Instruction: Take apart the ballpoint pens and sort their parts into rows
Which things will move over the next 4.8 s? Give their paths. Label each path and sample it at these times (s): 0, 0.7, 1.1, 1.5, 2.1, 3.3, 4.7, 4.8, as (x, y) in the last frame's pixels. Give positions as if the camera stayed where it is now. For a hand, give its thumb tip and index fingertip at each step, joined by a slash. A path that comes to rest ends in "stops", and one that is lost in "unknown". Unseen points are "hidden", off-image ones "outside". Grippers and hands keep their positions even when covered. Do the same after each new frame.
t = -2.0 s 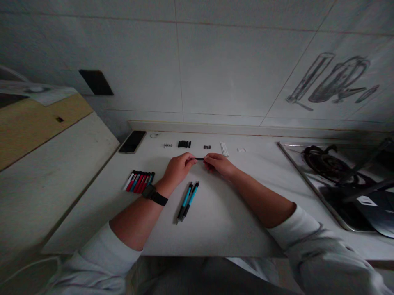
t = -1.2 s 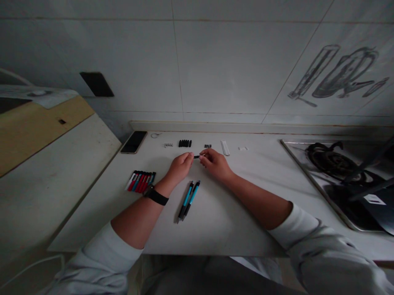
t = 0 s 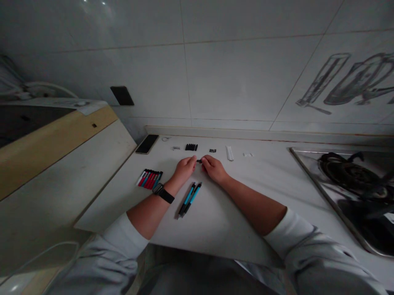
black pen grip section: (199, 161) (201, 160) (200, 160) (201, 160) (210, 142) (199, 148) stops
blue pen barrel with black clip: (196, 193) (196, 193) (196, 193) (196, 193) (196, 193) (196, 193) (208, 165) (208, 165)
black pen grip section: (187, 209) (187, 209) (187, 209) (187, 209) (187, 209) (187, 209) (195, 166) (195, 165)
left hand: (196, 156)/(194, 167) (173, 149)/(175, 151) (175, 150)/(176, 152) (173, 147)/(176, 149) (195, 167)/(195, 167) (195, 166)/(196, 164) (201, 168)/(202, 165) (201, 168)/(203, 165)
right hand: (202, 159)/(201, 165) (203, 162)/(201, 160) (203, 162)/(201, 160) (203, 162)/(201, 160) (213, 142)/(215, 140) (211, 159)/(208, 158) (216, 167)/(216, 165) (215, 166)/(214, 165)

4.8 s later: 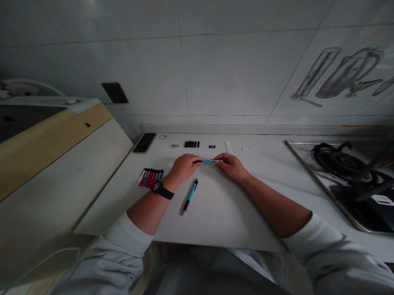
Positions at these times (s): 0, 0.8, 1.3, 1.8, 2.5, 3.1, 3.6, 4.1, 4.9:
blue pen barrel with black clip: (209, 161) (211, 161) (211, 162) (211, 163) (211, 164) (213, 164) (214, 163) (225, 160) hidden
right hand: (216, 161)/(215, 160) (215, 161)/(213, 160) (214, 164)/(212, 165) (214, 164)/(212, 163) (213, 164)/(211, 166) (213, 166)/(211, 165) (214, 164)/(212, 163) (224, 160)/(226, 158) unknown

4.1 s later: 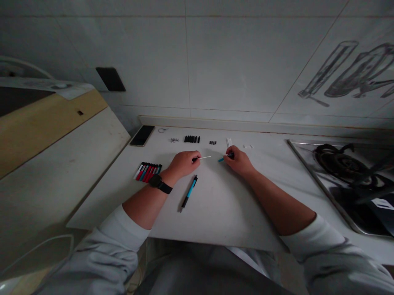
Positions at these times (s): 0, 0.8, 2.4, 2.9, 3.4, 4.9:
blue pen barrel with black clip: (225, 157) hidden (166, 172) (158, 174) stops

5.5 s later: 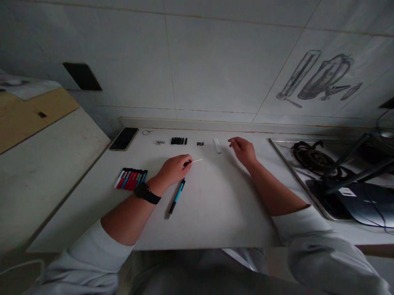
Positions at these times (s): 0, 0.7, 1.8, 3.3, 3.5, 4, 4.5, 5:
black pen grip section: (187, 163) (187, 161) (185, 163) (178, 154) (181, 156) (182, 158) (182, 158) (187, 162)
white ink refill: (196, 161) (199, 161) (225, 141) (220, 145) stops
small dark pen connector: hidden hidden (192, 161) (184, 149) (199, 135) (204, 144) stops
left hand: (190, 164)/(192, 164) (193, 164)/(194, 162) (189, 163)/(190, 165) (183, 152)/(183, 154) (186, 155)/(186, 156) (187, 158)/(187, 158) (188, 159)/(188, 158) (190, 165)/(193, 156)
right hand: (231, 143)/(227, 143) (206, 161)/(206, 163) (229, 134)/(227, 139) (184, 144)/(186, 145) (197, 132)/(199, 133) (209, 143)/(209, 144) (205, 139)/(206, 143) (193, 162)/(193, 166)

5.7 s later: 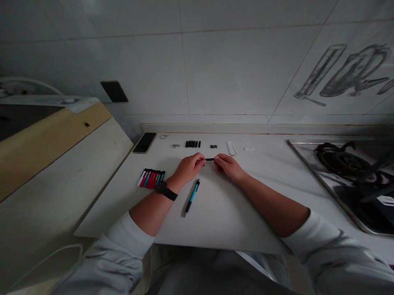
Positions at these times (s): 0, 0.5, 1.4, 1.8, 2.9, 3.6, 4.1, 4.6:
silver pen tip: (204, 159) (204, 161) (204, 160) (195, 156) (172, 148) hidden hidden hidden
left hand: (205, 162)/(205, 162) (204, 160)/(202, 167) (204, 159)/(202, 166) (204, 160)/(201, 167) (173, 149)/(170, 150) (173, 148)/(169, 148) (175, 148)/(170, 148) (200, 162)/(196, 167)
right hand: (214, 157)/(216, 165) (213, 159)/(215, 168) (212, 162)/(212, 162) (212, 162)/(212, 161) (212, 162)/(209, 161) (211, 163)/(209, 161) (210, 163)/(209, 161) (215, 155)/(212, 153)

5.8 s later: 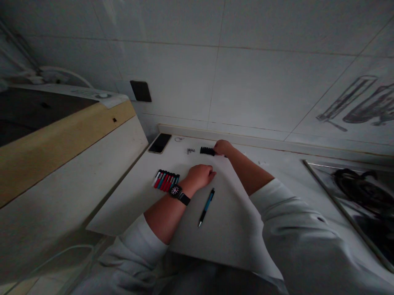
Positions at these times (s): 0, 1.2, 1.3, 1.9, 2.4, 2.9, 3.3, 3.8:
blue and black ballpoint pen: (207, 206) (228, 175) (228, 175) (228, 175) (228, 176) stops
left hand: (216, 173)/(210, 176) (222, 177)/(222, 174) (222, 177)/(223, 174) (218, 175)/(222, 178) (219, 176)/(223, 178) (222, 177)/(223, 179) (220, 178)/(222, 181) (225, 179)/(224, 179)
right hand: (216, 151)/(216, 152) (238, 175)/(236, 176) (237, 175)/(234, 177) (238, 174)/(233, 173) (237, 178)/(231, 178) (235, 179)/(230, 178) (234, 181)/(230, 180) (235, 183)/(232, 179)

